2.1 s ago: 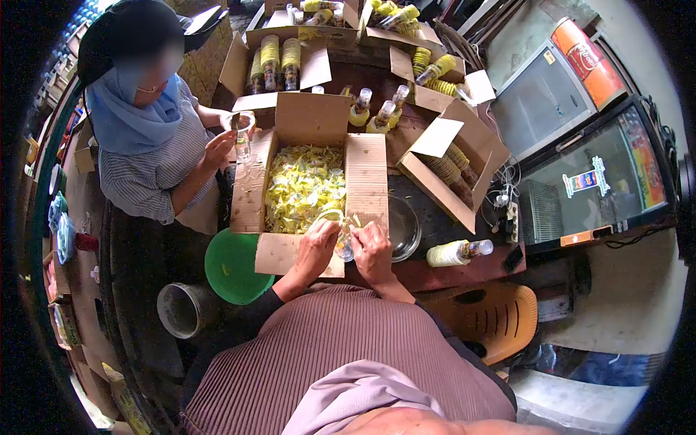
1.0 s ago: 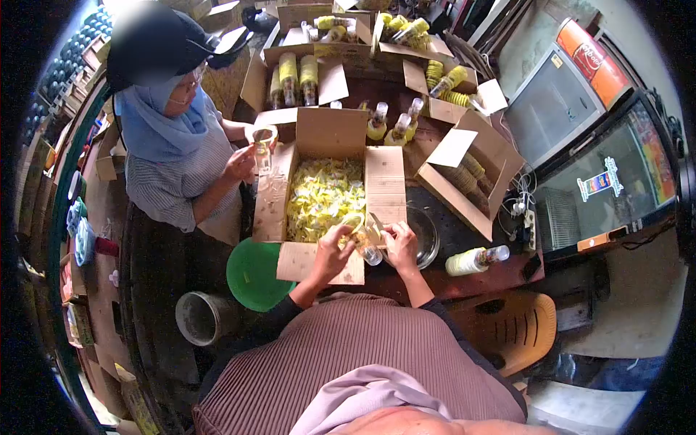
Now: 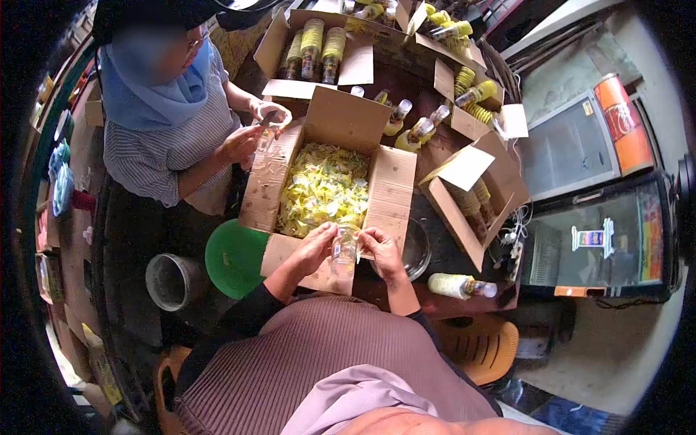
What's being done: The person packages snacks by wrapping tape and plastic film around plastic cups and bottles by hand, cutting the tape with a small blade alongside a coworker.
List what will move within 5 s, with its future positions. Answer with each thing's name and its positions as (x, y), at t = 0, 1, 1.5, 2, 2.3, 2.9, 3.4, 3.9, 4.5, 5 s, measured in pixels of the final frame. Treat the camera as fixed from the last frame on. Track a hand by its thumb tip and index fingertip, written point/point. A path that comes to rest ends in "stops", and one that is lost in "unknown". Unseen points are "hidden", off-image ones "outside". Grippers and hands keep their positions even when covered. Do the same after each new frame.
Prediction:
clear plastic cup: (345, 248) (363, 250) (368, 253) (358, 250) (355, 247) (358, 243) (357, 244) (361, 251) (368, 252) (357, 250)
left hand: (335, 223)/(338, 227) (350, 221)/(355, 223) (365, 245)/(365, 240) (363, 248)/(361, 243) (360, 243)/(359, 238) (362, 243)/(362, 239) (358, 248)/(362, 244) (360, 252)/(363, 247) (365, 260)/(371, 258) (357, 252)/(358, 249)
right hand: (361, 231)/(357, 232) (383, 248)/(390, 243) (394, 254)/(399, 250) (381, 258)/(385, 253) (370, 252)/(374, 248) (378, 253)/(381, 250) (383, 246)/(385, 246) (380, 246)/(382, 242) (385, 247)/(388, 246) (378, 251)/(380, 250)

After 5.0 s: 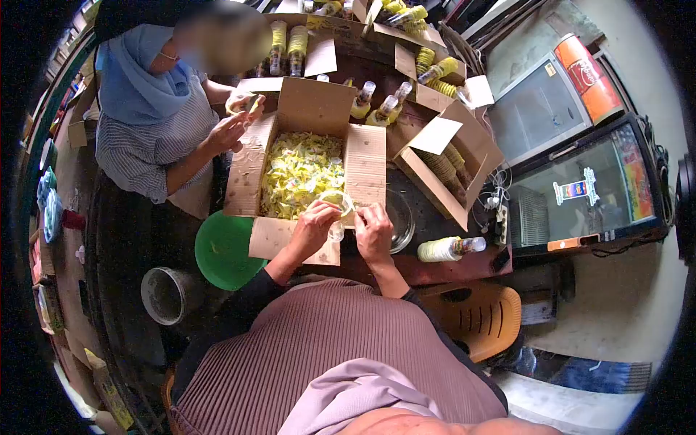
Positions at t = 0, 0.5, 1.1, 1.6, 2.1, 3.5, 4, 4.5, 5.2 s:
clear plastic cup: (337, 213) (335, 215) (335, 228) (316, 200) (316, 189) (474, 247) hidden hidden hidden
left hand: (337, 215)/(338, 211) (333, 215)/(334, 213) (322, 200)/(329, 202) (302, 183)/(309, 183) (301, 184)/(309, 183) (332, 214)/(334, 219) (305, 208)/(308, 212) (313, 209)/(316, 212) (311, 279)/(301, 277)
right hand: (357, 212)/(360, 210) (364, 213)/(368, 201) (349, 204)/(347, 201) (366, 213)/(363, 206) (353, 196)/(353, 185) (465, 246)/(489, 235) (445, 243)/(479, 242) (455, 250)/(468, 253) (441, 243)/(462, 239)

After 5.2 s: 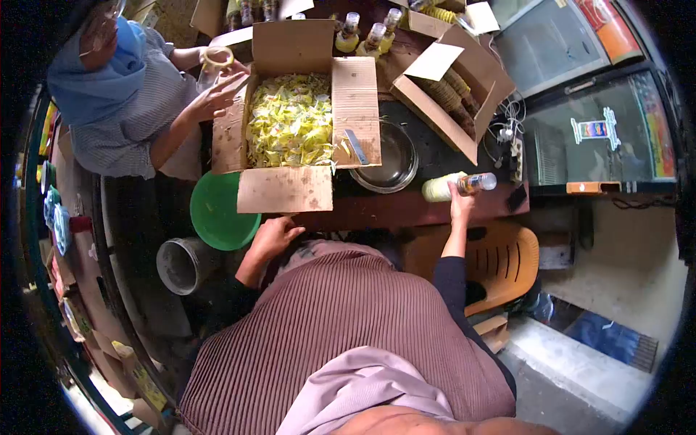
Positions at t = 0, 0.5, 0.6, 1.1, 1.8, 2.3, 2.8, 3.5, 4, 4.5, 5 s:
short stack of yellow-rimmed cups: hidden hidden hidden (327, 219) (362, 222) (352, 218) (349, 203) (342, 203) stops
plastic cup with yellow film rim: hidden hidden hidden hidden hidden (410, 205) (417, 203) (388, 194) (345, 202) (302, 185) (302, 185)
printed clear plastic cup: hidden hidden hidden hidden hidden (391, 206) (396, 197) (359, 197) (378, 202) (392, 205) (379, 210)
left hand: (303, 229)/(294, 227) (301, 201)/(270, 193) (298, 200)/(271, 193) (330, 213)/(323, 208) (361, 219)/(358, 210) (360, 214)/(352, 205) (358, 205)/(347, 194) (334, 209)/(325, 208) (342, 223)/(333, 193) (301, 208)/(298, 170) (299, 203)/(293, 169)
right hand: (448, 179)/(472, 174) (448, 200)/(481, 193) (446, 204)/(479, 196) (406, 212)/(409, 199) (396, 210)/(388, 211) (419, 198)/(412, 199) (429, 200)/(422, 197) (405, 193)/(399, 191) (363, 196)/(366, 194) (420, 197)/(417, 202) (386, 204)/(390, 200)

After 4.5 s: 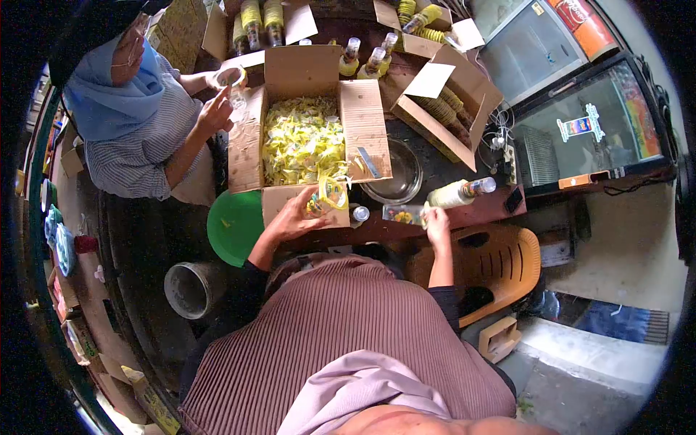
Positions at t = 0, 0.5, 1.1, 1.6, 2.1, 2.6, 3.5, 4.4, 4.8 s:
small metal blade: (368, 162) (368, 162) (366, 158) (362, 162) (356, 156) (342, 171) (364, 161) stops
plastic cup with yellow film rim: (327, 197) (326, 197) (317, 192) (321, 191) (322, 175) (319, 171) (325, 175) (324, 172) (337, 174)
printed clear plastic cup: (403, 214) (390, 221) hidden hidden hidden hidden hidden hidden hidden
left hand: (328, 218)/(322, 183) (325, 214)/(317, 183) (322, 207)/(305, 181) (333, 203)/(314, 179) (331, 185)/(313, 164) (320, 177)/(308, 150) (336, 185)/(323, 166) (333, 184)/(320, 160) (340, 187)/(328, 168)
right hand: (428, 204)/(426, 210) (396, 215)/(399, 211) (370, 169)/(377, 164) (371, 169)/(375, 164) (370, 161)/(367, 156) (353, 171)/(347, 166) (360, 182)/(351, 174) (359, 180)/(355, 173) (353, 180)/(351, 174)

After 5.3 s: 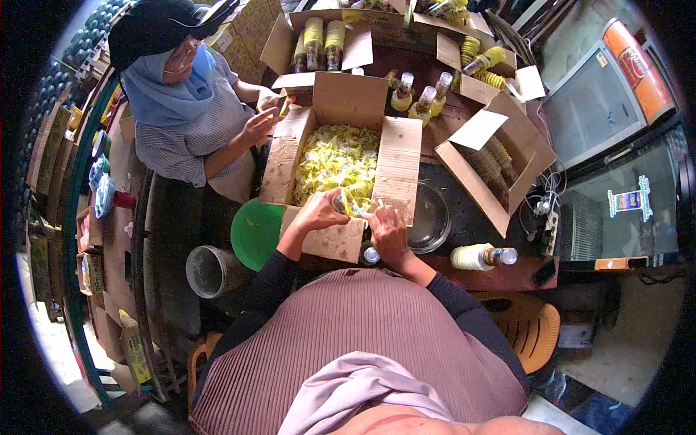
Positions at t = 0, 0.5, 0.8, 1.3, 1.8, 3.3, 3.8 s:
left hand: (345, 218)/(342, 196) (350, 220)/(343, 206) (345, 219)/(344, 202) (346, 221)/(346, 209) (345, 220)/(345, 201) (346, 209)/(349, 212) (356, 216)/(349, 198)

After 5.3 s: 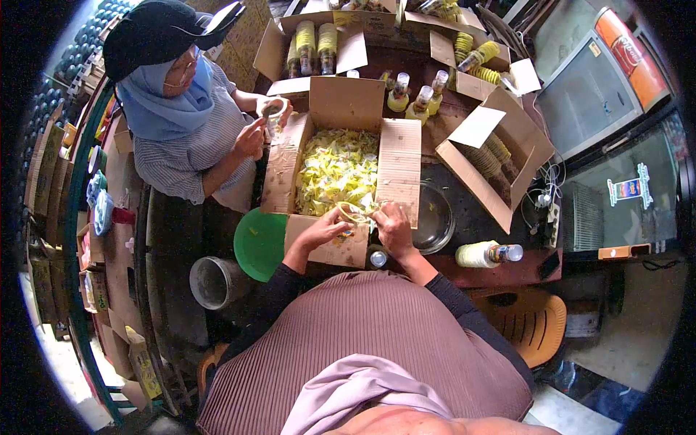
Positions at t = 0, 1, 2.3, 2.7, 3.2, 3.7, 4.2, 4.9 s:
small metal blade: hidden hidden (361, 196) (368, 211) (367, 210) (372, 190) (363, 205) (368, 210)
left hand: (352, 222)/(355, 209) (345, 221)/(354, 220) (360, 214)/(347, 199) (357, 215)/(350, 206) (353, 214)/(350, 211) (354, 216)/(354, 212) (353, 207)/(345, 212) (355, 217)/(352, 217)
right hand: (378, 218)/(375, 214) (378, 217)/(373, 212) (371, 208)/(373, 207) (371, 213)/(372, 207) (375, 214)/(375, 208) (379, 201)/(378, 199) (371, 218)/(369, 209) (372, 212)/(373, 206)

